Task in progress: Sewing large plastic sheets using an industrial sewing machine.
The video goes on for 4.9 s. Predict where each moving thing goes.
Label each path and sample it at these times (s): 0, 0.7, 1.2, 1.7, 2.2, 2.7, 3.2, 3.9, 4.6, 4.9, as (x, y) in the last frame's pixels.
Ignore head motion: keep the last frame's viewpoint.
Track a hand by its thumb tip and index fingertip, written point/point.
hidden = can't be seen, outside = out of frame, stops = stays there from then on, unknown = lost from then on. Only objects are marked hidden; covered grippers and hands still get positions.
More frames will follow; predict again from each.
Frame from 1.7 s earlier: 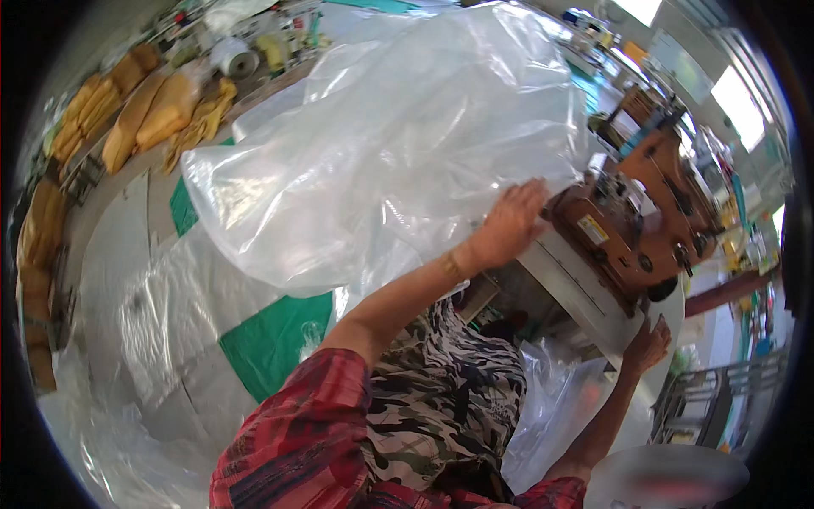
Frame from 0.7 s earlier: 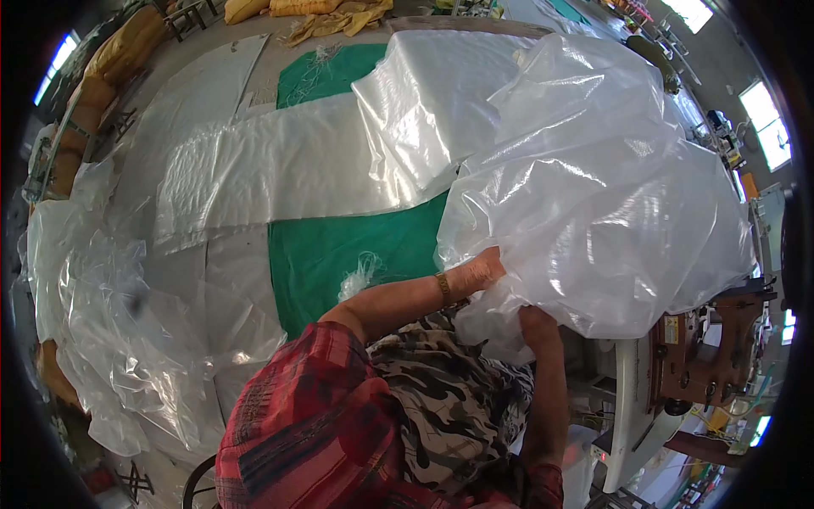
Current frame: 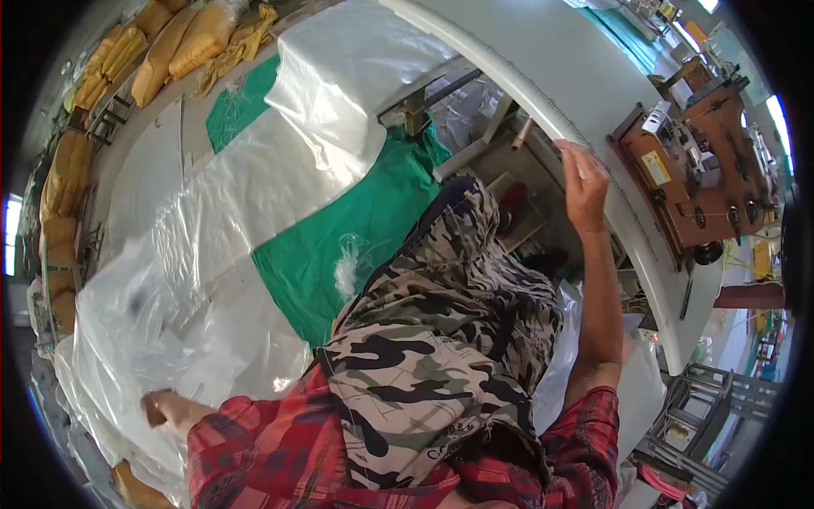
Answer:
crumpled sewn translucent plastic bag: (163, 341) (127, 302) (127, 302) (127, 302) (127, 302) (127, 302) (127, 302) (127, 302) (127, 302) hidden
large translucent plastic sheet: (346, 79) (346, 79) (346, 79) (341, 73) (340, 69) (338, 70) (339, 67) (360, 111) (381, 145) (440, 191)
left hand: (167, 276)/(175, 273) (349, 143)/(343, 138) (372, 107)/(364, 99) (368, 103)/(366, 106) (351, 90)/(345, 93) (337, 86)/(331, 89) (330, 86)/(334, 86) (336, 160)/(335, 163) (305, 181)/(303, 126) (421, 213)/(436, 205)
right hand: (564, 150)/(560, 140) (574, 140)/(576, 126) (568, 152)/(577, 130) (568, 154)/(577, 132) (571, 153)/(576, 131) (574, 151)/(576, 131) (574, 152)/(576, 130) (462, 146)/(471, 120) (423, 187)/(423, 184) (455, 227)/(469, 222)

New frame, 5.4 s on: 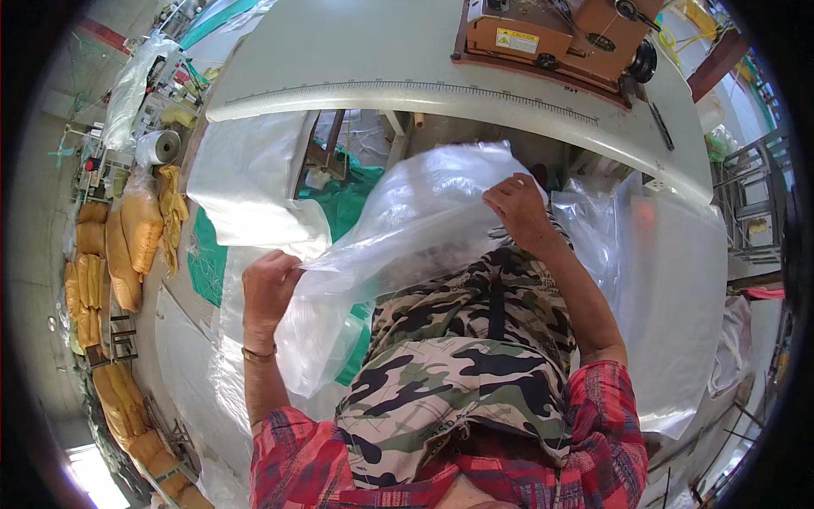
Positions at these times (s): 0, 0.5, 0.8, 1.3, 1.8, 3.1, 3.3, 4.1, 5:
large translucent plastic sheet: (388, 235) (415, 223) (401, 233) (362, 222) (241, 226) (293, 66) (291, 94) (313, 146) (284, 145)
left hand: (307, 276)/(306, 258) (400, 245)/(400, 241) (338, 194)/(342, 197) (208, 182)/(209, 175) (88, 193)/(87, 187) (329, 121)/(351, 86) (349, 135)/(383, 101) (192, 129)/(185, 116) (132, 90)/(134, 94)
right hand: (490, 199)/(489, 197) (458, 263)/(461, 260) (452, 274)/(457, 255) (492, 226)/(521, 199) (461, 227)/(458, 213) (536, 14)/(553, 22) (533, 20)/(549, 27) (551, 26)/(570, 37) (431, 182)/(431, 176)

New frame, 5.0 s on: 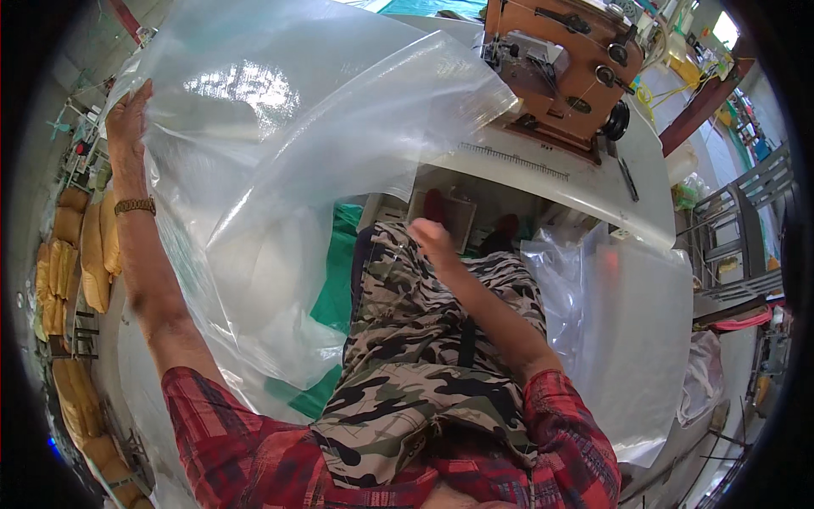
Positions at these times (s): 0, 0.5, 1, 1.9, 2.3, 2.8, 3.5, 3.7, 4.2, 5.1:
large translucent plastic sheet: (280, 172) (266, 153) (318, 161) (346, 210) (433, 199) (400, 213) (396, 218) (392, 216) (393, 224) (341, 231)
thin clear plastic sheet: (560, 293) (560, 293) (560, 293) (560, 293) (560, 293) (560, 293) (572, 304) (606, 339) (688, 334) (618, 360)
left hand: (149, 83)/(150, 88) (116, 111)/(118, 119) (88, 155)/(84, 163) (333, 116)/(321, 98) (340, 107)/(332, 94) (331, 103)/(323, 90) (355, 114)/(342, 98) (361, 115)/(348, 101) (374, 119)/(360, 105) (319, 114)/(336, 102)
right hand: (410, 225)/(411, 219) (361, 194)/(364, 197) (633, 176)/(623, 174) (494, 224)/(489, 222) (588, 214)/(580, 222) (547, 318)/(561, 312) (606, 323)/(596, 326) (681, 353)/(677, 343) unknown

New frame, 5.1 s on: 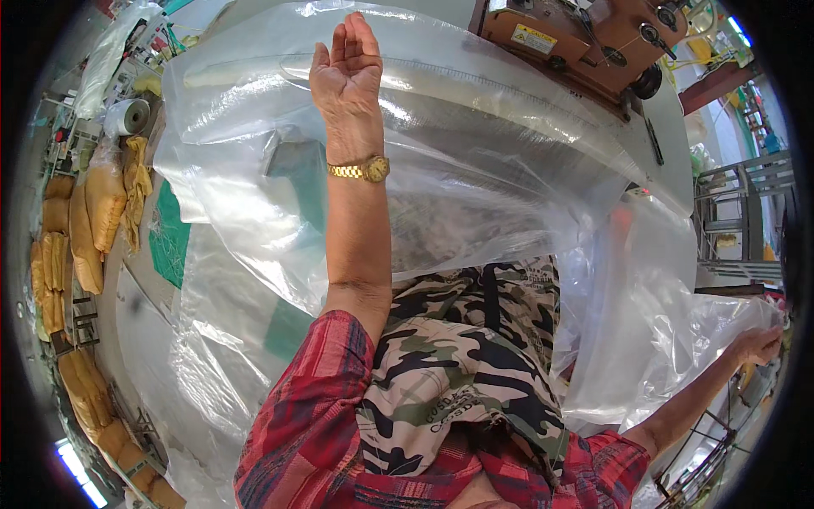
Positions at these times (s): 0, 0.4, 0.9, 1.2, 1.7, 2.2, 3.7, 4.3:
large translucent plastic sheet: (343, 178) (343, 178) (343, 178) (343, 178) (343, 178) (343, 178) (343, 178) (396, 195)
thin clear plastic sheet: (630, 324) (697, 306) (680, 115) (333, 3) (311, 120) (344, 161) (453, 142) (448, 134)
left hand: (315, 47)/(335, 32) (660, 265)/(682, 129) outside (269, 30)/(297, 13) (259, 149)/(273, 140) (232, 233)/(237, 229) (593, 196)/(585, 182) (626, 170)/(618, 156)

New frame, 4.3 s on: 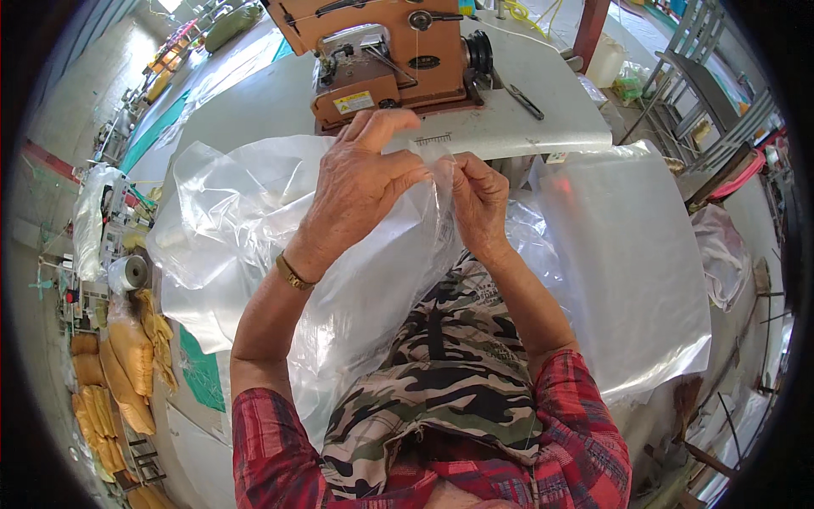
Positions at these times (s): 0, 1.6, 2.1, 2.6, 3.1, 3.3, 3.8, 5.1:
large translucent plastic sheet: (324, 280) (302, 290) (291, 264) (302, 267) (301, 279) (307, 276) (305, 264) (293, 246)
thin clear plastic sheet: (286, 235) (264, 238) (270, 214) (284, 221) (268, 236) (274, 238) (272, 230) (252, 219)
left hand: (426, 172)/(414, 165) (351, 92)/(336, 94) (319, 63)/(309, 64) (315, 74)/(299, 67) (328, 98)/(322, 109) (350, 120)/(343, 130) (357, 114)/(347, 128) (340, 79)/(331, 98)
right hand: (442, 166)/(436, 172) (363, 236)/(368, 203) (370, 204)/(374, 223) (400, 169)/(409, 171) (397, 219)/(399, 235) (388, 209)/(395, 214) (366, 143)/(374, 144) (344, 104)/(345, 128)

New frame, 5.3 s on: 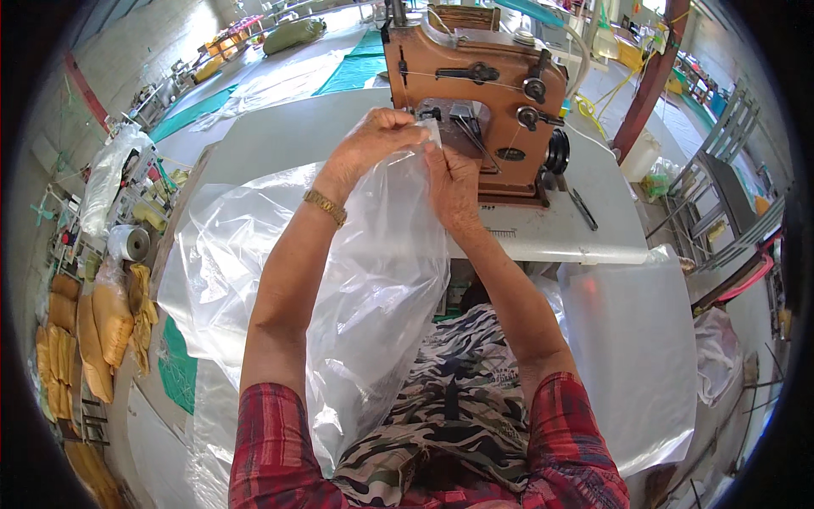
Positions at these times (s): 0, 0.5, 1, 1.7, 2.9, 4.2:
large translucent plastic sheet: (343, 293) (332, 285) (337, 284) (336, 289) (336, 287) (295, 309)
thin clear plastic sheet: (305, 255) (294, 251) (302, 250) (296, 256) (296, 252) (264, 258)
left hand: (429, 132)/(414, 148) (427, 121)/(423, 134) (421, 134)/(412, 147) (405, 139)/(403, 138) (400, 122)/(399, 108) (286, 347)/(283, 332)
right hand: (429, 145)/(426, 170) (426, 162)/(433, 145) (436, 168)/(432, 150) (420, 174)/(419, 158) (421, 161)/(417, 142) (365, 318)/(375, 297)

